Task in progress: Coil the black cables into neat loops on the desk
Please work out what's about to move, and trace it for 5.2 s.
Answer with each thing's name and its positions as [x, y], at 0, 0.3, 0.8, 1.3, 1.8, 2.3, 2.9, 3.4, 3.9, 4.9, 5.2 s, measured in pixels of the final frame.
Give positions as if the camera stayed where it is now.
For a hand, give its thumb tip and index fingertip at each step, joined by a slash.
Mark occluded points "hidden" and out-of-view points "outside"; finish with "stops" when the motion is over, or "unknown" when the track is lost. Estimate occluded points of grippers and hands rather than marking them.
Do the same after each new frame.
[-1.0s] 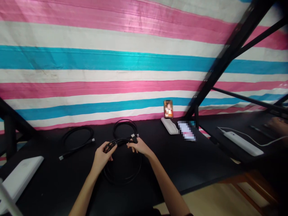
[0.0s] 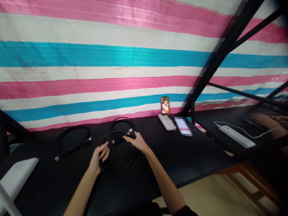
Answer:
black cable: [119, 154] [119, 151] [117, 151] [125, 138] [120, 144] [122, 148] [123, 151] [123, 152] [122, 154] [123, 158] [123, 158]
left hand: [109, 143]/[99, 155] [107, 143]/[98, 154] [101, 143]/[96, 153] [118, 144]/[117, 145] [105, 142]/[110, 140] [105, 141]/[113, 142] [108, 141]/[113, 138] [108, 141]/[112, 144] [115, 144]/[113, 146] [110, 142]/[113, 141] [110, 142]/[113, 139]
right hand: [124, 136]/[125, 140] [125, 137]/[124, 130] [124, 137]/[122, 131] [137, 125]/[136, 133] [132, 129]/[129, 134] [133, 128]/[127, 133] [127, 135]/[129, 125] [128, 134]/[127, 126] [125, 137]/[125, 141] [126, 134]/[125, 139] [126, 135]/[126, 140]

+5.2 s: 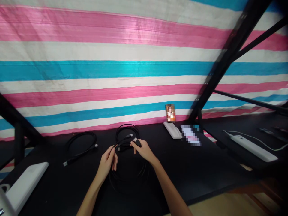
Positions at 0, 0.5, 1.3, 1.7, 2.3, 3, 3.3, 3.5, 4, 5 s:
black cable: [129, 167] [129, 166] [129, 161] [130, 144] [126, 134] stops
black cable: [81, 145] [81, 145] [81, 145] [81, 145] [81, 145] [78, 146] [83, 149] [84, 148] [109, 138] [121, 148]
left hand: [116, 149]/[118, 146] [118, 150]/[118, 154] [121, 152]/[119, 152] [127, 153]/[125, 152] [119, 134]/[119, 140] [100, 143]/[95, 139] [99, 146]/[97, 146] [99, 141]/[97, 142] [123, 149]/[121, 144] [115, 147]/[115, 153]
right hand: [132, 142]/[131, 148] [131, 144]/[130, 143] [134, 139]/[134, 140] [144, 132]/[142, 136] [136, 136]/[137, 129] [139, 136]/[139, 135] [141, 137]/[140, 137] [142, 138]/[141, 135] [133, 140]/[128, 140] [133, 138]/[128, 139]

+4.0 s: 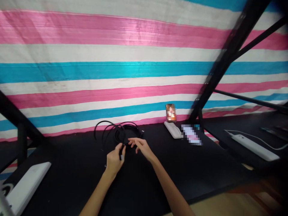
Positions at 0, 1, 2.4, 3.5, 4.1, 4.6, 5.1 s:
black cable: [110, 138] [123, 147] [131, 152] [123, 141] [124, 137] [121, 139] [120, 133]
left hand: [124, 149]/[122, 144] [116, 147]/[116, 153] [120, 142]/[118, 138] [103, 140]/[100, 136] [101, 142]/[97, 137] [107, 142]/[107, 140] [91, 141]/[91, 139]
right hand: [134, 140]/[129, 139] [134, 138]/[129, 139] [140, 136]/[131, 138] [138, 136]/[134, 135] [137, 140]/[132, 140] [133, 150]/[127, 152] [144, 132]/[140, 132]

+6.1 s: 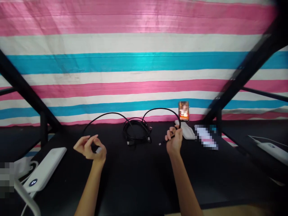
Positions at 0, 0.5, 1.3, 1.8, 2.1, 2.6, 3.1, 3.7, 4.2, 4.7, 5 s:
black cable: [134, 125] [130, 128] [141, 140] [142, 150] [136, 142] [139, 140] [135, 135] [142, 146] [141, 136] [139, 135] [137, 134]
left hand: [96, 138]/[97, 135] [126, 146]/[129, 146] [126, 137]/[116, 125] [134, 138]/[135, 136] [122, 134]/[123, 139] [133, 138]/[134, 142] [139, 142]/[144, 147] [133, 147]/[134, 140] [133, 139]/[128, 135] [131, 139]/[128, 138] [127, 133]/[126, 142]
right hand: [181, 127]/[175, 126] [147, 134]/[144, 127] [155, 140]/[147, 151] [161, 160]/[154, 168] [145, 136]/[144, 133] [150, 131]/[157, 140] [150, 133]/[155, 144] [151, 133]/[151, 130] [160, 129]/[153, 128] [159, 131]/[152, 129] [150, 131]/[146, 129]

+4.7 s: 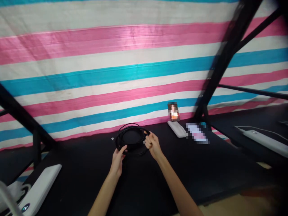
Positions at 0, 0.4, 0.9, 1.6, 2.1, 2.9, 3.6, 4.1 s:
black cable: [131, 135] [131, 135] [131, 135] [131, 135] [131, 135] [131, 135] [127, 138] [96, 145]
black cable: [133, 140] [131, 139] [131, 134] [131, 135] [131, 135] [131, 135] [127, 137] [96, 143]
black cable: [131, 137] [131, 137] [131, 137] [131, 137] [131, 137] [131, 137] [127, 140] [96, 147]
left hand: [126, 145]/[124, 145] [121, 140]/[121, 149] [120, 133]/[122, 135] [126, 141]/[119, 138] [112, 142]/[111, 141] [114, 144]/[111, 140] [131, 150]/[129, 147] [103, 154]/[101, 152]
right hand: [150, 133]/[144, 133] [142, 135]/[139, 133] [139, 137]/[139, 136] [144, 138]/[146, 133] [148, 136]/[148, 133] [147, 136]/[147, 135] [149, 137]/[149, 135] [140, 146]/[138, 146]

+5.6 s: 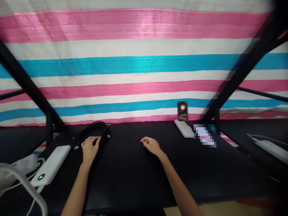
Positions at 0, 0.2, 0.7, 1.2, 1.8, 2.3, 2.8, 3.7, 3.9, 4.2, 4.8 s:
black cable: [94, 132] [95, 132] [94, 132] [91, 132] [111, 140] [116, 146] [116, 139] [140, 150] [156, 144] [160, 150] [139, 147]
left hand: [99, 137]/[100, 137] [99, 137]/[99, 135] [99, 138]/[100, 137] [83, 138]/[87, 138] [118, 149]/[120, 146] [107, 144]/[102, 139] [102, 134]/[103, 131] [92, 141]/[86, 139] [82, 137]/[85, 135] [81, 135]/[74, 131] [128, 137]/[130, 134]
right hand: [145, 142]/[142, 142] [144, 142]/[142, 142] [144, 142]/[141, 142] [144, 143]/[141, 143] [142, 136]/[137, 140] [139, 141]/[137, 143] [140, 138]/[136, 141] [151, 132]/[147, 132] [160, 128]/[155, 131] [155, 130]/[152, 134] [145, 134]/[145, 130]

